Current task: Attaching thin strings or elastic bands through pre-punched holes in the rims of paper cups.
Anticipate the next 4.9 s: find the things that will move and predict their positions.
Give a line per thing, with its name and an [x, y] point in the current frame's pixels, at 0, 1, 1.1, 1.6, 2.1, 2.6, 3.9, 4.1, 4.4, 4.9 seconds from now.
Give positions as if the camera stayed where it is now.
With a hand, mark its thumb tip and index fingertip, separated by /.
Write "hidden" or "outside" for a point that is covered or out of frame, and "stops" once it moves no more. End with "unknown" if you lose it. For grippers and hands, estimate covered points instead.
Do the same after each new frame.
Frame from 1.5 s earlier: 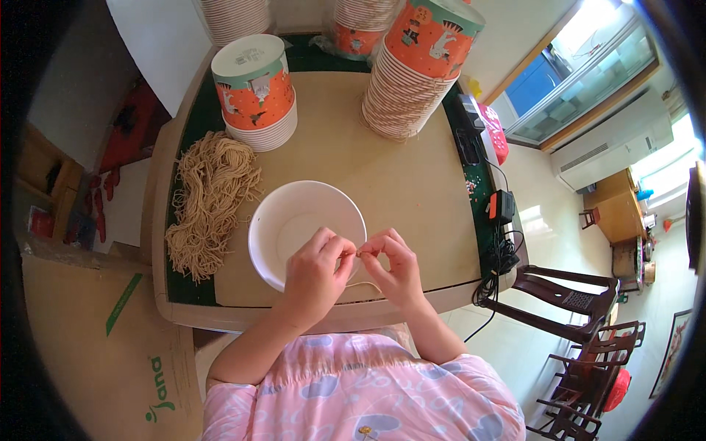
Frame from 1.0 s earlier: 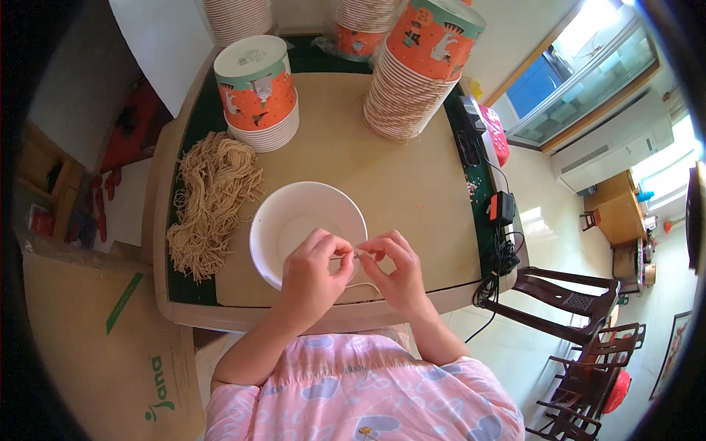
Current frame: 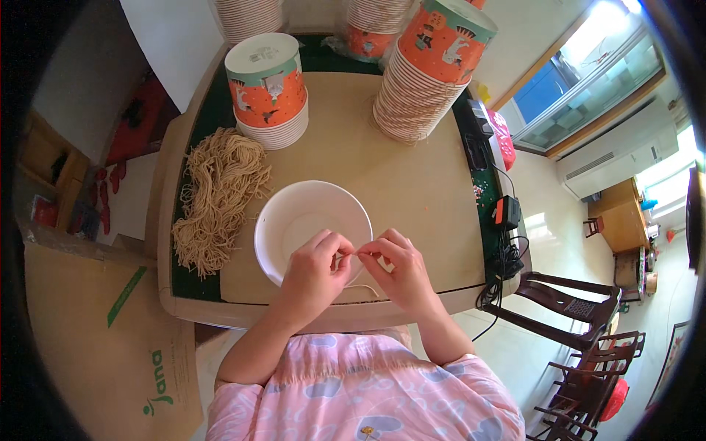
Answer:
orange printed paper cup: [312, 230] [304, 234] [304, 234] [315, 236] [316, 234] [315, 232] [312, 235] [312, 232] [336, 230] [343, 208]
thin beige string: [357, 283] [348, 279] [348, 279] [356, 283] [354, 264] [354, 261] [367, 264] [365, 261] [353, 234] [318, 208]
left hand: [350, 259]/[347, 250] [347, 261]/[347, 255] [348, 261]/[348, 255] [346, 262]/[343, 256] [349, 258]/[346, 256] [349, 254]/[342, 255] [363, 264]/[362, 270] [354, 264]/[356, 269] [325, 262]/[333, 252] [300, 249]/[317, 222]
right hand: [364, 258]/[364, 252] [356, 261]/[354, 255] [357, 260]/[355, 255] [358, 260]/[358, 254] [358, 264]/[361, 261] [357, 265]/[360, 264] [373, 263]/[374, 258] [376, 260]/[378, 255] [393, 205]/[390, 201] [371, 179]/[365, 164]

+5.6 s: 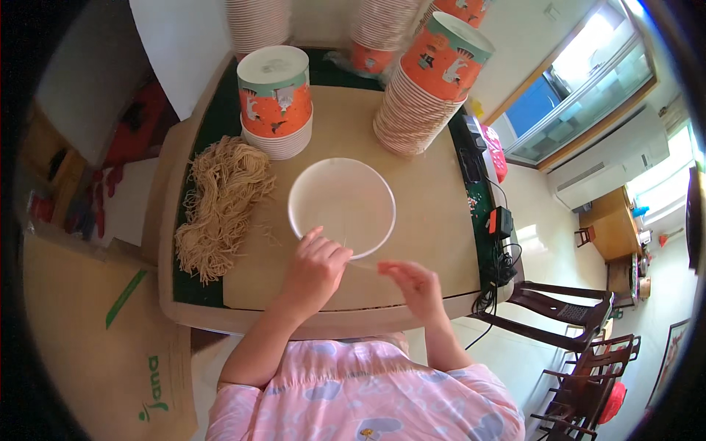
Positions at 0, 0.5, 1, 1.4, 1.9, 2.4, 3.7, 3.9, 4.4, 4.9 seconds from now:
thin beige string: [359, 263] [342, 285] [341, 248] [343, 239] [343, 241] [340, 228] [339, 229] [339, 228] [346, 260] [349, 260]
left hand: [344, 260]/[347, 254] [340, 274]/[335, 266] [361, 297]/[363, 291] [349, 279]/[335, 286] [359, 291]/[359, 286] [354, 279]/[342, 285] [354, 277]/[341, 284] [356, 278]/[338, 288] [351, 239]/[361, 229] [352, 244]/[360, 241]
right hand: [393, 272]/[385, 267] [407, 287]/[411, 248] [361, 302]/[362, 269] [358, 290]/[360, 292] [359, 293]/[358, 293] [353, 293]/[353, 287] [352, 290]/[354, 286] [351, 291]/[353, 290] [361, 259]/[360, 260] [360, 252]/[359, 254]

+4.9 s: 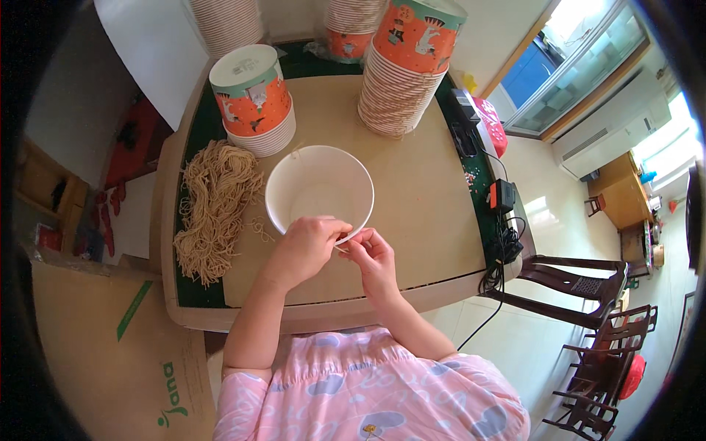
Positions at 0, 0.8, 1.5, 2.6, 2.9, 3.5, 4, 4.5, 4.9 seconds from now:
orange printed paper cup: [320, 195] [304, 199] [317, 200] [305, 193] [307, 191] [309, 192] [314, 190] [307, 201] [304, 200]
thin beige string: [340, 249] [350, 234] [314, 205] [351, 214] [351, 212] [346, 223] [293, 190] [273, 201] [351, 222]
left hand: [339, 233]/[348, 228] [335, 231]/[333, 230] [306, 207]/[295, 193] [349, 222]/[343, 220] [346, 219]/[340, 216] [335, 216]/[332, 195] [339, 232]/[344, 227] [335, 230]/[336, 227] [346, 226]/[345, 224]
right hand: [352, 240]/[351, 242] [359, 233]/[362, 225] [350, 219]/[353, 217] [362, 211]/[355, 196] [363, 207]/[361, 202] [355, 218]/[355, 216] stops

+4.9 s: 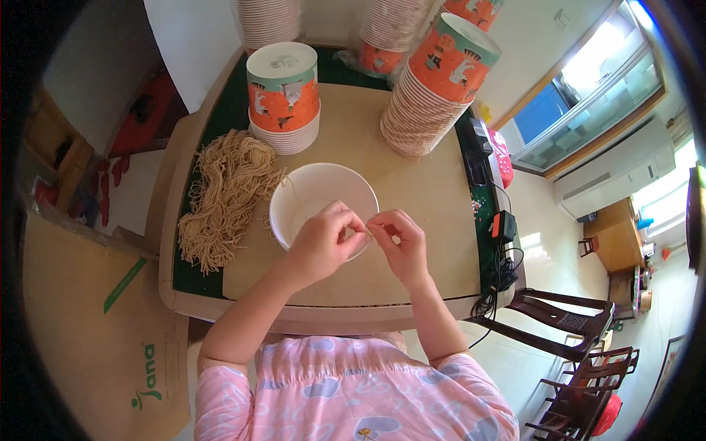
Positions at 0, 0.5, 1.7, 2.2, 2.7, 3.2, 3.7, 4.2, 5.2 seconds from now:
orange printed paper cup: [322, 204] [320, 203] [319, 207] [317, 208] [321, 219] [318, 227] stops
left hand: [361, 235]/[359, 233] [353, 222]/[356, 229] [351, 235]/[351, 231] [346, 231]/[347, 229] [343, 235]/[343, 232] [350, 240]/[349, 238] [352, 244]/[354, 237] stops
right hand: [371, 230]/[371, 227] [367, 238]/[364, 229] [363, 236]/[367, 235] [356, 242]/[361, 237] [356, 242]/[359, 238] [363, 246]/[364, 242] [364, 248]/[366, 246] stops

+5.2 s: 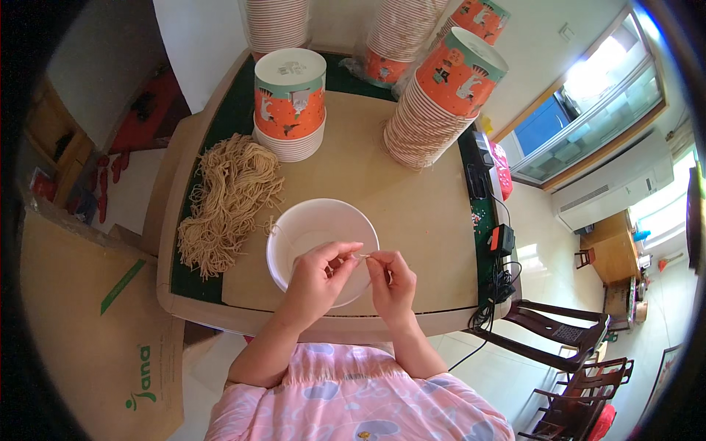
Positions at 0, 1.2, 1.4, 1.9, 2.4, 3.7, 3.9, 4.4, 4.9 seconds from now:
orange printed paper cup: [322, 239] [320, 239] [325, 245] [331, 248] [337, 257] [528, 13] [496, 20] [457, 71] [462, 70]
thin beige string: [363, 256] [376, 258] [290, 254] [287, 269] [285, 265] hidden hidden hidden hidden
left hand: [352, 258]/[358, 246] [365, 261]/[363, 262] [371, 253]/[371, 261] [385, 258]/[384, 259] [292, 213]/[294, 218] [300, 244]/[300, 239] [311, 245]/[311, 241] [313, 241]/[314, 238] [247, 123]/[251, 120]
right hand: [369, 261]/[370, 258] [382, 255]/[386, 252] [382, 262]/[389, 258] [372, 257]/[377, 242] [361, 220]/[355, 221] outside [519, 2]/outside [463, 67]/[464, 44] [352, 94]/[351, 90]

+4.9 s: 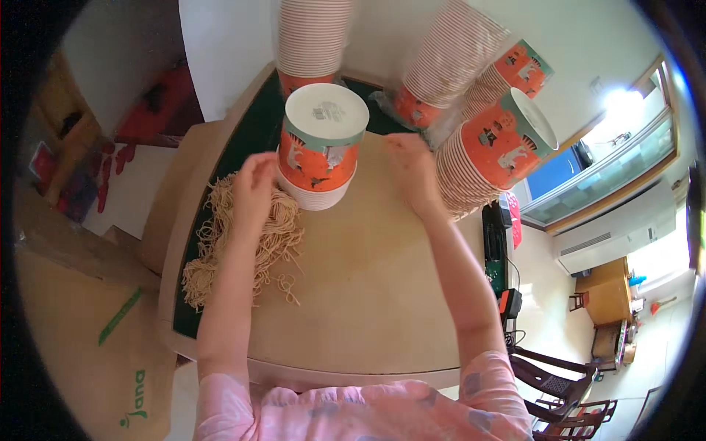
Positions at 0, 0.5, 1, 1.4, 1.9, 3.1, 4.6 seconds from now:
orange printed paper cup: [322, 137] [328, 140] [353, 110] [380, 257] [383, 295] stops
thin beige string: hidden hidden hidden [288, 287] [295, 317] [359, 363] [316, 337]
left hand: [269, 163]/[273, 159] [276, 160]/[278, 164] [278, 128]/[281, 130] [289, 277]/[288, 272] [327, 363]/[327, 359] [348, 316]/[361, 310] [382, 365]/[388, 351]
right hand: [390, 149]/[389, 143] [362, 165]/[361, 170] [396, 136]/[390, 136] [427, 282]/[425, 278] [423, 341]/[417, 338] [400, 372]/[400, 374] [381, 363]/[379, 365]

